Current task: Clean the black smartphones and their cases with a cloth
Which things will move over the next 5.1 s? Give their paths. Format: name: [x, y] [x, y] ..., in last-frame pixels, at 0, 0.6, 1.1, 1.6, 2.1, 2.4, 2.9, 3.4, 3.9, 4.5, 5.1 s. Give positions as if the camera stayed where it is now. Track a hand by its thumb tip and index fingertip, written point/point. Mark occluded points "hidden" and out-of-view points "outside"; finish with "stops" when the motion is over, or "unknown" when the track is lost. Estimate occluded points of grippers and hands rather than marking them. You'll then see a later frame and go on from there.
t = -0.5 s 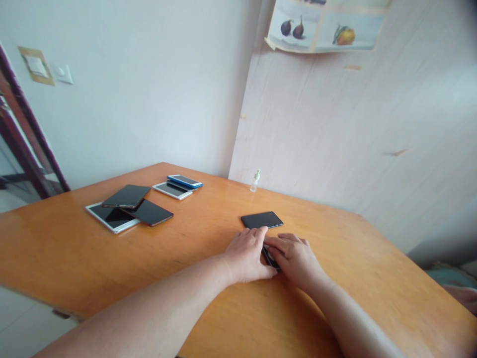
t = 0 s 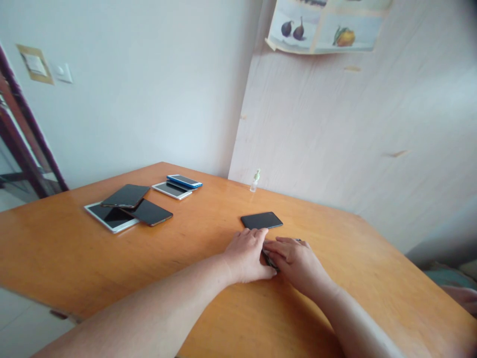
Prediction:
black phone case with printed back: [279, 254] [283, 255] [283, 255] [285, 255] [285, 255] [287, 252] [285, 253] [287, 252] [286, 252] [284, 252] [288, 244]
small white cleaning cloth: hidden [286, 249] [288, 248] [299, 251] [299, 253] [273, 269] [278, 274] [277, 275] [282, 274] [298, 261] [306, 238]
left hand: [271, 271]/[268, 233] [274, 275]/[269, 239] [275, 275]/[269, 242] [276, 276]/[269, 250] [276, 275]/[269, 250] [275, 274]/[268, 252] [275, 275]/[269, 251] [275, 275]/[269, 251] [275, 272]/[270, 249] [272, 268]/[270, 248] [274, 247]/[270, 247]
right hand: [275, 253]/[263, 249] [295, 247]/[291, 250] [296, 247]/[296, 253] [300, 248]/[303, 256] [302, 252]/[305, 258] [278, 261]/[280, 266] [281, 265]/[283, 269] [282, 266]/[285, 271] [289, 268]/[289, 269] [302, 259]/[302, 260] [313, 236]/[310, 237]

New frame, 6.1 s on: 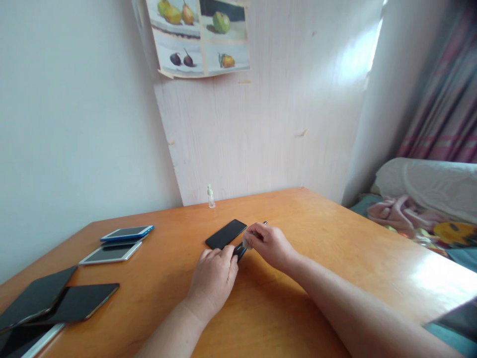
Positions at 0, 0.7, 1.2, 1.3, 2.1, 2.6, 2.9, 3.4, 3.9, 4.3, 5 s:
small white cleaning cloth: [247, 242] [255, 230] [239, 243] [259, 225] [260, 224] [263, 221] [236, 238] [238, 240] [248, 235] [261, 223] [270, 222]
right hand: [250, 236]/[248, 241] [257, 225]/[256, 231] [242, 240]/[239, 244] [259, 223]/[257, 228] [262, 221]/[261, 226] [264, 219]/[263, 224] [236, 249]/[231, 252] [240, 245]/[235, 250] [249, 234]/[246, 241] [263, 220]/[263, 228] [270, 218]/[267, 224]

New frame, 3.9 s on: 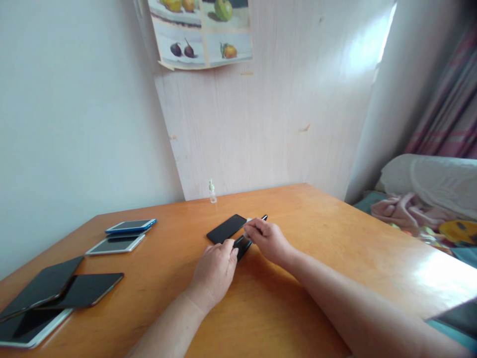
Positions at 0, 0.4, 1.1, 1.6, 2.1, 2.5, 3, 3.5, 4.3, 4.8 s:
black phone case with printed back: [246, 242] [248, 240] [250, 238] [245, 240] [251, 253] stops
small white cleaning cloth: [248, 230] [262, 218] [271, 217] [263, 220] [260, 235] [263, 236] [259, 238] [265, 233] [242, 264] [245, 265]
left hand: [235, 250]/[235, 253] [236, 250]/[235, 253] [232, 249]/[232, 252] [229, 245]/[232, 244] [237, 254]/[233, 248] [247, 274]/[236, 246] [247, 273]/[239, 247] stops
right hand: [249, 229]/[247, 236] [263, 216]/[264, 223] [271, 214]/[268, 219] [266, 216]/[264, 217] [260, 229]/[260, 232] [264, 232]/[265, 228] [260, 236]/[263, 241] [266, 231]/[270, 236] [255, 262]/[247, 268] [258, 263]/[251, 268]

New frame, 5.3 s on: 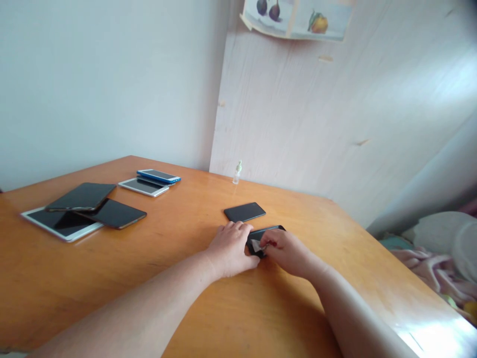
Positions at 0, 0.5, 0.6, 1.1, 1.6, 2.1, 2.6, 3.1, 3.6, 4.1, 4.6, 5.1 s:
black phone case with printed back: [266, 240] [268, 240] [269, 239] [267, 241] [275, 243] [281, 243] [282, 245] [281, 244] [279, 243] [273, 240] [292, 252] [292, 252]
small white cleaning cloth: [258, 247] [274, 237] [272, 238] [262, 238] [267, 238] [277, 231] [282, 244] [287, 246] [283, 249] [247, 230] [254, 226] [257, 221]
left hand: [255, 259]/[253, 234] [253, 256]/[253, 233] [249, 253]/[252, 231] [237, 240]/[246, 226] [257, 240]/[272, 231] [277, 233]/[275, 235] [285, 247]/[282, 246] [290, 251]/[287, 248] [285, 252]/[282, 252] [246, 231]/[244, 231] [253, 225]/[252, 219] [246, 212]/[241, 213]
right hand: [271, 248]/[264, 249] [286, 231]/[282, 229] [290, 229]/[285, 223] [286, 238]/[280, 236] [283, 239]/[278, 239] [277, 237]/[275, 235] [275, 235]/[273, 230] [275, 234]/[272, 229] [276, 235]/[272, 229] [276, 236]/[273, 233] [271, 224]/[267, 227] [274, 226]/[272, 227]

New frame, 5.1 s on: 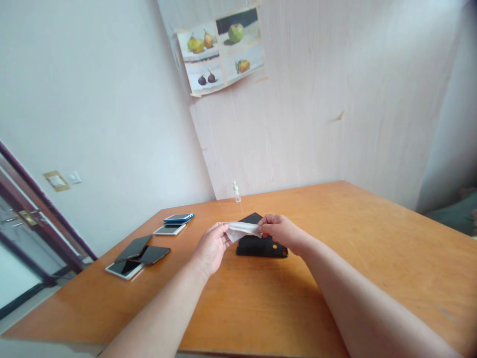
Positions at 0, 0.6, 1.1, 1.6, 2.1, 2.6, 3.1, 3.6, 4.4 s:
small white cleaning cloth: [243, 231] [239, 236] [253, 233] [250, 234] [249, 237] [246, 227] [248, 226] [247, 229] [260, 220]
left hand: [229, 226]/[228, 228] [232, 221]/[231, 225] [249, 232]/[248, 227] [255, 236]/[254, 237] [252, 236]/[249, 239] [249, 231]/[244, 228] [250, 231]/[248, 233] [250, 231]/[247, 228] [245, 258]/[243, 233]
right hand: [261, 230]/[260, 231] [248, 242]/[246, 233] [255, 227]/[255, 228] [253, 229]/[252, 229] [251, 231]/[248, 233] [247, 230]/[246, 228] [249, 226]/[253, 225] [248, 230]/[248, 230] [262, 220]/[262, 221]

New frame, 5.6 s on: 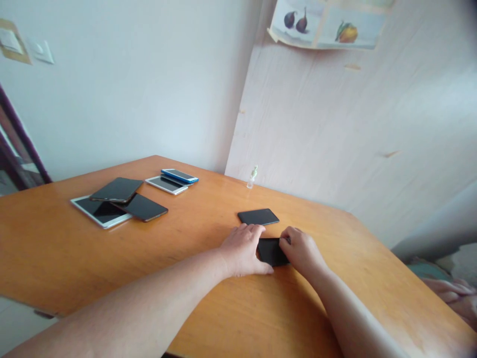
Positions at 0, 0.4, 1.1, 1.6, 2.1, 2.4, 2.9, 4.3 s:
small white cleaning cloth: [287, 240] [289, 242] [292, 246] [282, 240] [268, 250] [292, 240] [295, 241] [284, 255]
right hand: [285, 241]/[283, 242] [269, 251]/[263, 250] [293, 244]/[295, 248] [287, 238]/[286, 240] [275, 252]/[271, 251] [293, 241]/[294, 243] [296, 241]/[297, 244] [292, 258]/[287, 259]

